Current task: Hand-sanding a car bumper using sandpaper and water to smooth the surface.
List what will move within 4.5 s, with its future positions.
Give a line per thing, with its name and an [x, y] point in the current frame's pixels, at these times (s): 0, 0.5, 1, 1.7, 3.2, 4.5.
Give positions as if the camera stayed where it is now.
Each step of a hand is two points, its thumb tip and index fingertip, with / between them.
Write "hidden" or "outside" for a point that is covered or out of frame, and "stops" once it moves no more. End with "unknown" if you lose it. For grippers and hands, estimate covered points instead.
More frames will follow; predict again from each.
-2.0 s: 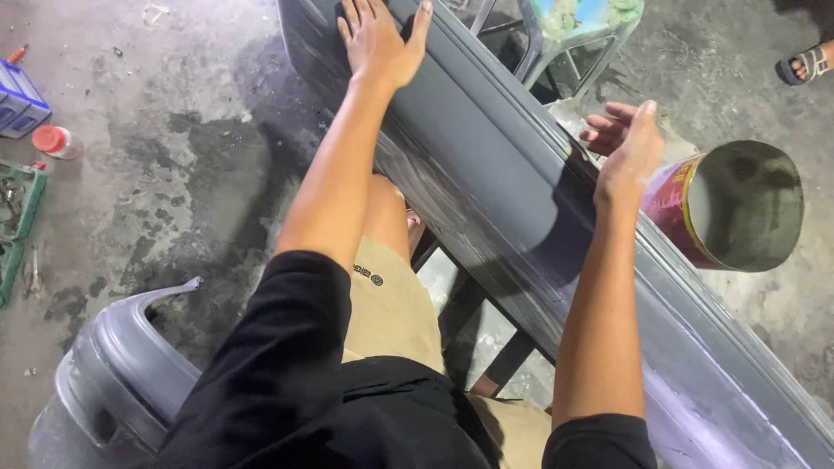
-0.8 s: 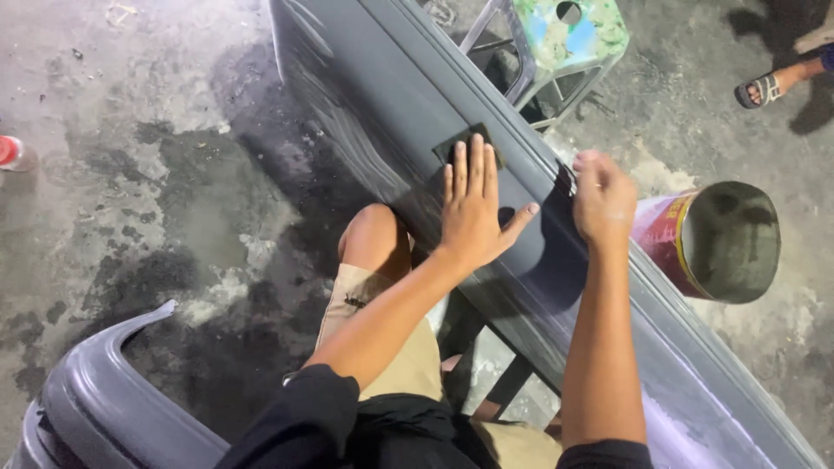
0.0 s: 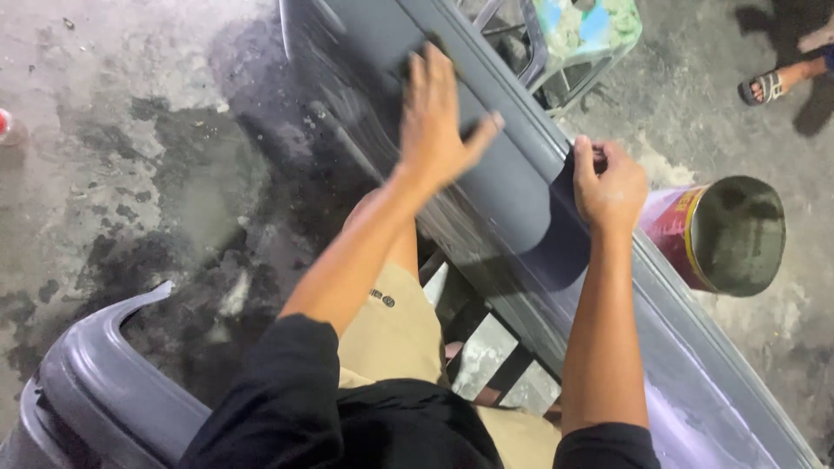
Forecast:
dark sandpaper sheet: [431, 63] [538, 192] [524, 214] [566, 298] [549, 225] [533, 204]
left hand: [501, 119]/[442, 53] [558, 264]/[561, 203] [531, 216]/[535, 195] [559, 291]/[565, 279] [507, 189]/[525, 176] [516, 185]/[537, 136]
right hand: [582, 141]/[585, 153] [684, 157]/[634, 152] [703, 204]/[670, 187] [537, 312]/[588, 279] [558, 244]/[563, 204] [518, 217]/[542, 183]

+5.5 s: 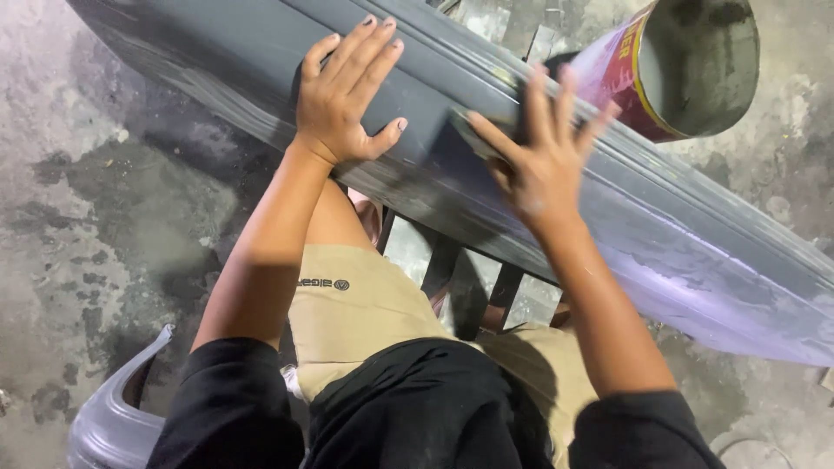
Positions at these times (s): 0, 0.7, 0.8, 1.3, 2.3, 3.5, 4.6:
dark sandpaper sheet: [481, 137] [465, 127] [506, 147] [479, 131] [478, 138] [566, 165] [639, 179]
left hand: [405, 113]/[403, 46] [404, 113]/[388, 35] [405, 112]/[389, 35] [399, 110]/[370, 30] [290, 11]/outside [335, 57]/[272, 3] [565, 188]/[507, 130]
right hand: [488, 152]/[474, 106] [472, 150]/[453, 94] [514, 170]/[494, 117] [483, 158]/[465, 106] [483, 168]/[463, 105] [562, 182]/[558, 146] [621, 187]/[636, 165]

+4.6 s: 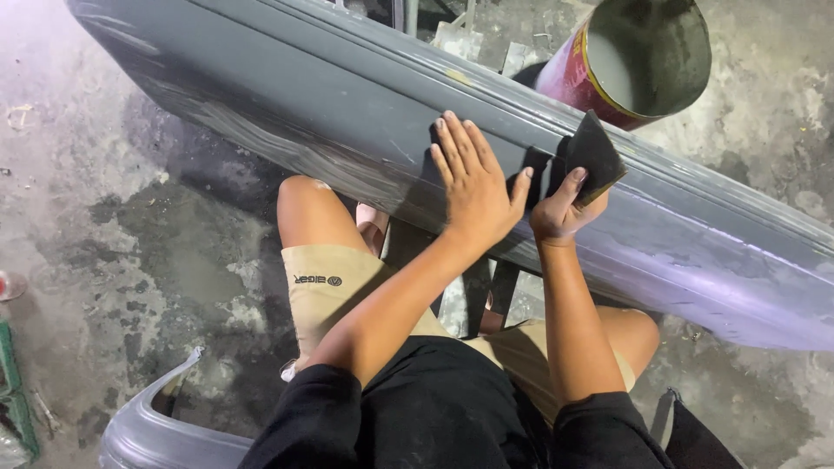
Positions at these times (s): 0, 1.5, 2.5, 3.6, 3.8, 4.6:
dark sandpaper sheet: [593, 156] [482, 208] [474, 232] [427, 156] [377, 108] [413, 117]
left hand: [529, 173]/[468, 125] [471, 196]/[472, 173] [469, 208]/[476, 201] [426, 170]/[439, 163] [378, 134]/[391, 121] [412, 127]/[430, 119]
right hand: [578, 165]/[589, 144] [489, 192]/[496, 180] [489, 202]/[484, 205] [465, 150]/[457, 148] [529, 92]/[520, 93] [535, 74]/[541, 72]

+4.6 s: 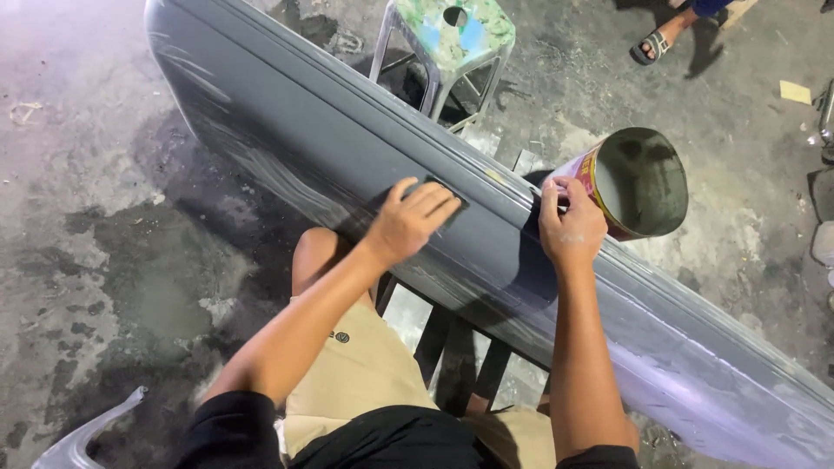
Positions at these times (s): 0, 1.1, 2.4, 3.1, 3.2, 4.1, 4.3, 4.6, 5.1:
dark sandpaper sheet: [444, 199] [371, 151] [451, 196] [466, 210] [425, 180] [281, 94] [306, 105] [379, 158] [270, 90]
left hand: [442, 207]/[459, 204] [385, 179]/[405, 164] [469, 230]/[474, 201] [474, 227]/[483, 212] [438, 205]/[447, 191] [309, 118]/[313, 104] [331, 131]/[332, 115] [388, 174]/[395, 156] [316, 115]/[300, 88]
right hand: [551, 184]/[554, 183] [544, 183]/[546, 187] [555, 184]/[557, 185] [552, 184]/[558, 186] [547, 187]/[555, 187] [455, 43]/[398, 74] [451, 41]/[401, 72] [457, 43]/[407, 72] [429, 49]/[398, 82]

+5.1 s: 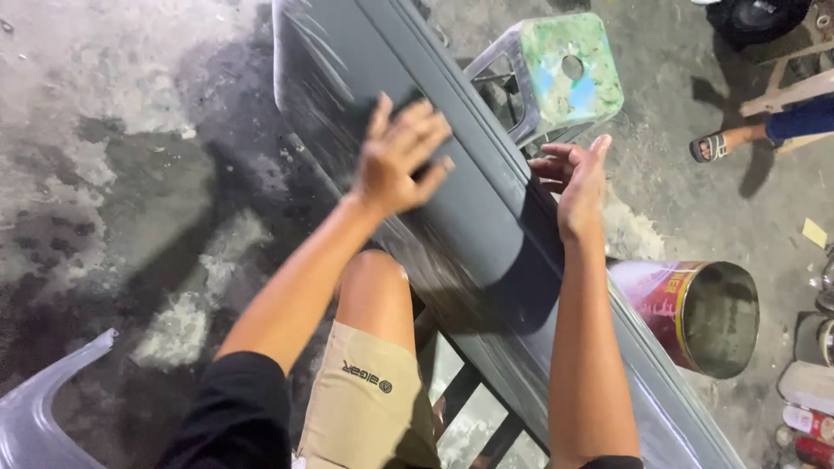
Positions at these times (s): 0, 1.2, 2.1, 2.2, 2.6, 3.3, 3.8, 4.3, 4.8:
dark sandpaper sheet: [417, 115] [491, 204] [469, 177] [429, 154] [470, 201] [457, 174] [458, 184] [436, 173] [455, 164]
left hand: [455, 159]/[450, 125] [501, 230]/[513, 211] [482, 222]/[495, 188] [459, 182]/[463, 142] [487, 237]/[496, 187] [464, 199]/[474, 151] [477, 201]/[467, 167] [439, 177]/[449, 161] [461, 172]/[475, 159]
right hand: [607, 139]/[541, 147] [590, 136]/[547, 149] [560, 147]/[551, 153] [558, 149]/[551, 150] [554, 150]/[551, 149] [556, 154]/[551, 153] [563, 180]/[560, 176] [569, 191]/[566, 186] [557, 200]/[566, 193]

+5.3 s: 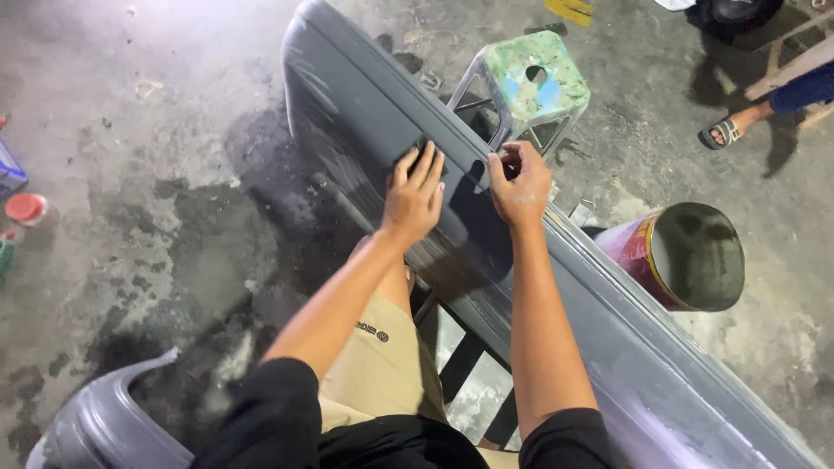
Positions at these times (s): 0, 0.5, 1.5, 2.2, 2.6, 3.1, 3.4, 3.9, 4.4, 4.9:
dark sandpaper sheet: [422, 163] [433, 162] [475, 210] [410, 153] [510, 246] [509, 257] [508, 261] [457, 196] [458, 175] [476, 188]
left hand: [441, 183]/[443, 153] [452, 178]/[453, 155] [499, 242]/[501, 202] [434, 180]/[431, 139] [540, 296]/[547, 236] [512, 294]/[535, 256] [506, 280]/[522, 264] [462, 194]/[436, 181] [459, 164]/[455, 160] [477, 188]/[471, 177]
right hand: [491, 156]/[501, 148] [547, 170]/[548, 177] [577, 220]/[581, 223] [576, 217]/[577, 221] [578, 217]/[581, 221] [578, 218]/[583, 224] stops

